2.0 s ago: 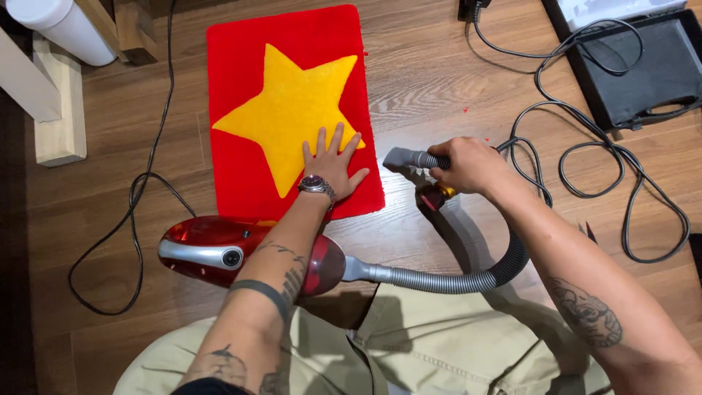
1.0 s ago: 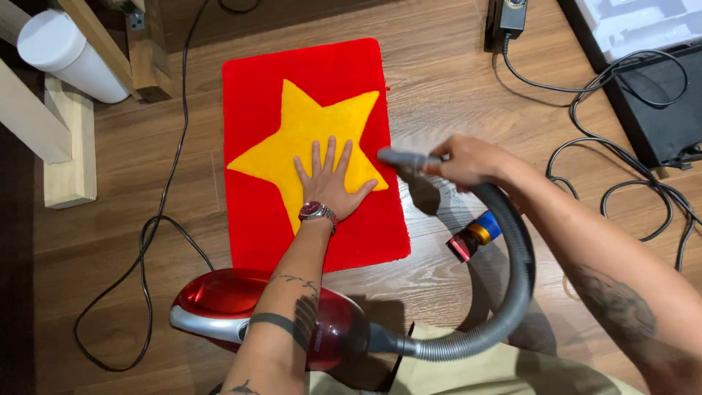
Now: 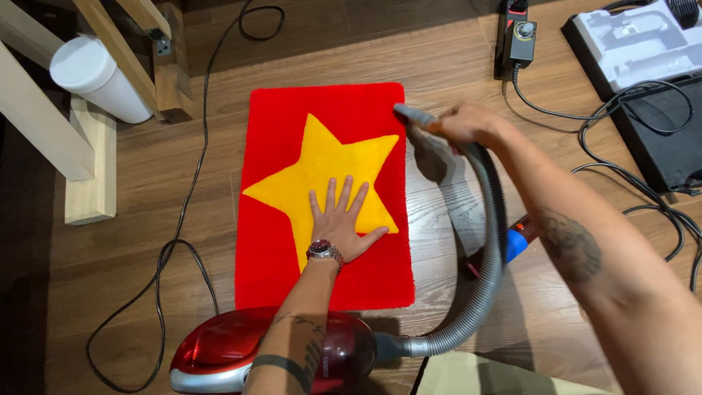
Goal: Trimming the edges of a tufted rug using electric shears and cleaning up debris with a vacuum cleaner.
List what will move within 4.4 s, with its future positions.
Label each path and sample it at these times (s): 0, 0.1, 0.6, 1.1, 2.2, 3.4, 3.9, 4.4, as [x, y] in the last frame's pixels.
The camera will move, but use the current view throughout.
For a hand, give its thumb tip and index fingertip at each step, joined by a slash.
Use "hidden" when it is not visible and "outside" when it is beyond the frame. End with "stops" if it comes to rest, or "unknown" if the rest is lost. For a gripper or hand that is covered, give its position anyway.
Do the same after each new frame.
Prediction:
grey ribbed vacuum hose with nozzle: [496, 247] [511, 256] [506, 274] [582, 344] [533, 282] outside outside outside
maroon and blue electric shears: [512, 241] [512, 241] [512, 241] [512, 241] [512, 241] [519, 250] [552, 233] [540, 226]
left hand: [384, 229]/[367, 186] [384, 230]/[366, 186] [382, 228]/[366, 187] [380, 223]/[364, 187] [389, 215]/[370, 180] [514, 263]/[495, 237] [538, 245]/[526, 223] [556, 228]/[510, 202]
right hand: [433, 129]/[439, 137] [436, 152]/[444, 158] [444, 161]/[446, 165] [504, 233]/[509, 231] [481, 169]/[487, 158] [558, 354]/[545, 326] [556, 353]/[551, 319] [599, 365]/[594, 326]

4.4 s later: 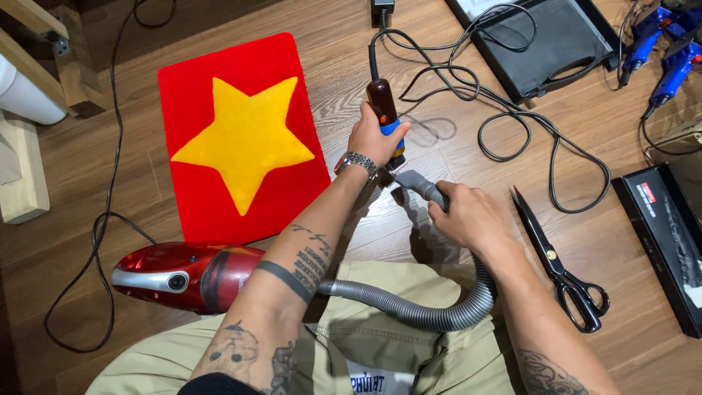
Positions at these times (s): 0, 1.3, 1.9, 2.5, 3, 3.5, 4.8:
grey ribbed vacuum hose with nozzle: [466, 314] [477, 310] [481, 301] [474, 298] [484, 291] [475, 300] [474, 297]
maroon and blue electric shears: [388, 123] [377, 136] [376, 136] [378, 141] [374, 137] [365, 136] [366, 134]
left hand: [408, 126]/[377, 116] [397, 123]/[372, 129] [380, 113]/[369, 142] [407, 126]/[384, 141] [390, 117]/[366, 132] [370, 106]/[359, 139] [390, 125]/[368, 132]
right hand: [433, 207]/[440, 188] [442, 206]/[446, 183] [453, 198]/[456, 169] [437, 195]/[434, 165] [456, 197]/[456, 168] [436, 204]/[431, 176] [439, 204]/[433, 178]

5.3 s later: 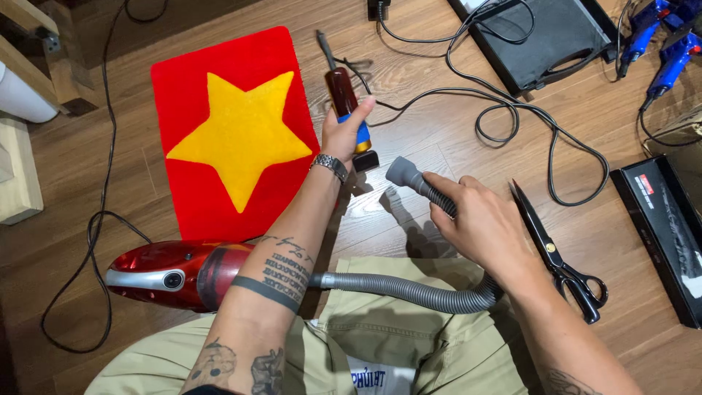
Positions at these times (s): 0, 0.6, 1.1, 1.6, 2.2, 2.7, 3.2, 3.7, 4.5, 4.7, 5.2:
grey ribbed vacuum hose with nozzle: [476, 300] [472, 307] [467, 302] [467, 303] [468, 306] [467, 304] [482, 296] [484, 306] [501, 301] [507, 291] [486, 280]
maroon and blue electric shears: [351, 118] [350, 118] [353, 116] [351, 117] [349, 118] [352, 119] [339, 125] [353, 134] [412, 143] [415, 148] [415, 152]
left hand: [377, 97]/[361, 102] [358, 93]/[350, 102] [368, 93]/[357, 100] [356, 93]/[349, 101] [358, 95]/[348, 101] [362, 97]/[353, 102] [344, 101]/[336, 109] [339, 102]/[350, 116] [421, 124]/[410, 122] [425, 129]/[408, 128] [525, 151]/[489, 150]
right hand: [437, 209]/[428, 181] [427, 207]/[425, 178] [420, 200]/[419, 171] [421, 202]/[419, 171] [424, 202]/[422, 173] [419, 202]/[417, 173] [428, 212]/[420, 177] [424, 215]/[415, 185] [484, 211]/[476, 192] [529, 209]/[528, 196] [542, 175]/[518, 194]

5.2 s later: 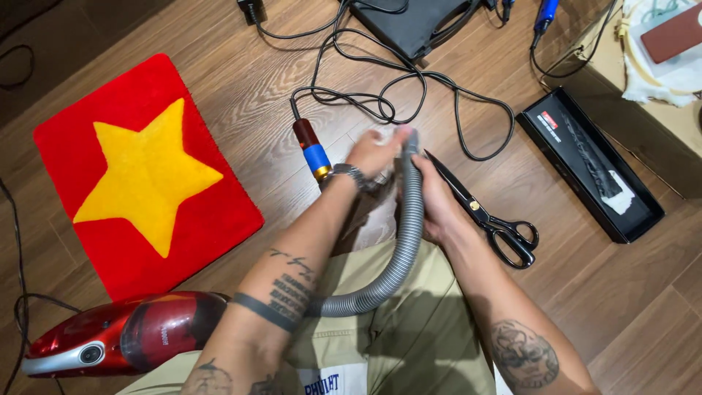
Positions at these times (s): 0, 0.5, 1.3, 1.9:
grey ribbed vacuum hose with nozzle: [399, 267] [385, 266] stops
left hand: [403, 134]/[380, 138] [412, 166]/[402, 158] [411, 180]/[399, 173] [420, 177]/[403, 170]
right hand: [417, 156]/[404, 178] [502, 245]/[508, 217] [509, 234]/[521, 214] [521, 211]/[533, 190]

